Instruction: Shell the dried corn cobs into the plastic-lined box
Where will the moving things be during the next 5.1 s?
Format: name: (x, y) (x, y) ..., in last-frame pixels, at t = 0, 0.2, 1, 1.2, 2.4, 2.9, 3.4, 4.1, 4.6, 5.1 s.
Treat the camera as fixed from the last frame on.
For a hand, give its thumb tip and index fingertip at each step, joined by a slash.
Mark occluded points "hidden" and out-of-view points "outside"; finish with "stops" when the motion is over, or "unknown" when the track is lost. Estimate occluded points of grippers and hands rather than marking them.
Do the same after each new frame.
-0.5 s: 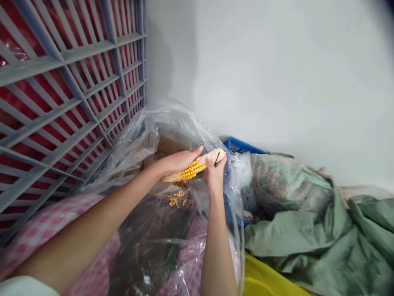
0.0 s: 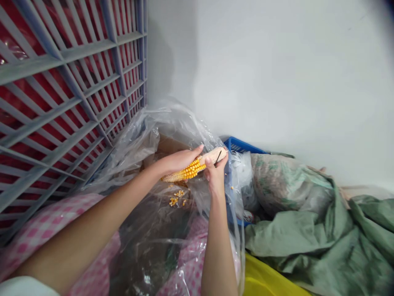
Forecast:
dried corn cob: (196, 167) (196, 167) (196, 168) (194, 165) (194, 164) (195, 168) (196, 164) (198, 169) (198, 167) (202, 155)
thin black pick tool: (218, 158) (220, 159) (218, 158) (213, 157) (211, 164) (216, 159) (216, 159) (216, 160) (216, 159) (213, 156)
left hand: (207, 146)/(201, 169) (208, 148)/(202, 169) (207, 147)/(203, 168) (205, 145)/(201, 167) (205, 144)/(202, 166) (206, 148)/(205, 157) (203, 141)/(203, 162) (206, 148)/(207, 152) (205, 147)/(209, 155) (201, 142)/(201, 151)
right hand: (208, 157)/(222, 148) (210, 154)/(223, 149) (215, 154)/(218, 150) (208, 155)/(218, 148) (218, 154)/(220, 147) (208, 153)/(220, 150) (206, 155)/(218, 147) (211, 154)/(217, 150) (207, 154)/(219, 149) (205, 153)/(199, 156)

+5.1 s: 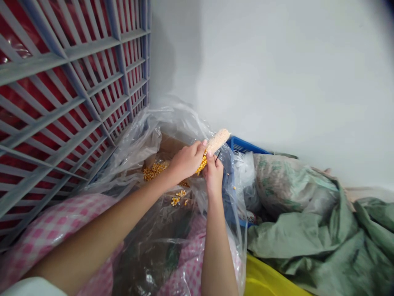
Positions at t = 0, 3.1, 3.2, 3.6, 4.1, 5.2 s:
dried corn cob: (206, 155) (218, 176) (220, 177) (224, 177) (213, 180) (217, 174)
thin black pick tool: (217, 157) hidden hidden (240, 165) hidden (236, 167)
left hand: (206, 142)/(205, 151) (220, 173)/(217, 179) (220, 172)/(219, 177) (227, 181)/(218, 187) (215, 173)/(204, 187) (209, 165)/(204, 168)
right hand: (209, 153)/(202, 157) (234, 156)/(219, 157) (235, 157)/(222, 159) (237, 161)/(224, 161) (226, 160)/(215, 164) (235, 160)/(225, 158)

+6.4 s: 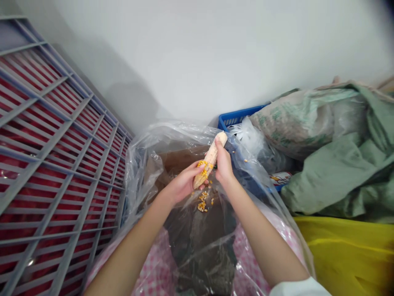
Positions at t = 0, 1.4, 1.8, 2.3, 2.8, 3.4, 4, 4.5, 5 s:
left hand: (205, 166)/(211, 164) (210, 167)/(211, 163) (210, 168)/(210, 164) (210, 172)/(207, 161) (211, 171)/(206, 161) (203, 163)/(212, 164) (212, 171)/(208, 165) (211, 170)/(209, 162) (214, 177)/(210, 162)
right hand: (217, 139)/(211, 147) (220, 144)/(216, 145) (219, 146)/(214, 148) (217, 148)/(213, 152) (213, 146)/(210, 151) (215, 143)/(211, 146) stops

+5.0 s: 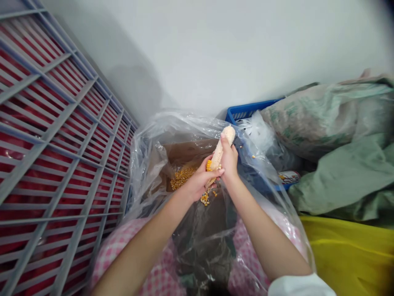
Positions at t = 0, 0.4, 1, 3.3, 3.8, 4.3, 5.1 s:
left hand: (224, 170)/(218, 155) (213, 155)/(223, 158) (210, 159)/(220, 165) (219, 162)/(221, 162) (221, 161)/(218, 161) (213, 154)/(215, 159) (211, 154)/(216, 155)
right hand: (225, 135)/(221, 140) (234, 132)/(222, 137) (227, 137)/(222, 140) unknown

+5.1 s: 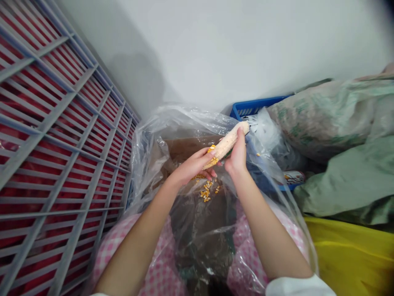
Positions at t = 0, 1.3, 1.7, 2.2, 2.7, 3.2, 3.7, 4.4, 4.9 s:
left hand: (217, 152)/(221, 152) (225, 164)/(226, 157) (220, 156)/(227, 158) (216, 153)/(228, 160) (221, 160)/(225, 160) (223, 156)/(226, 162) (223, 159)/(223, 161) (228, 165)/(226, 157) (225, 166)/(226, 161)
right hand: (243, 129)/(227, 135) (236, 137)/(229, 142) (234, 134)/(228, 137) (236, 131)/(228, 139) (235, 136)/(229, 143) (232, 134)/(225, 139) (232, 136)/(227, 139) (236, 132)/(230, 139) (234, 128)/(227, 135)

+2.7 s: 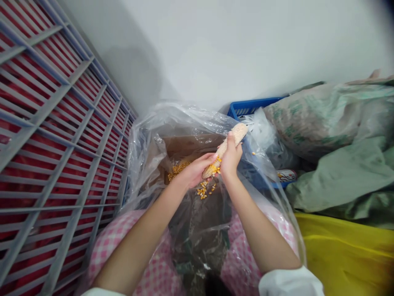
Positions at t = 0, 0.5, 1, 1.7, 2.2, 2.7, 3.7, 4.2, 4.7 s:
left hand: (217, 157)/(221, 158) (220, 153)/(223, 159) (220, 157)/(220, 159) (225, 162)/(223, 155) (221, 163)/(223, 158) (212, 150)/(223, 156) (213, 150)/(226, 158) (222, 156)/(222, 158) (215, 147)/(222, 159)
right hand: (232, 134)/(226, 141) (229, 133)/(222, 138) (229, 134)/(224, 137) (233, 130)/(227, 137) (231, 127)/(225, 133) (243, 126)/(232, 134) (239, 125)/(228, 133) (233, 126)/(226, 134) (232, 127)/(225, 134)

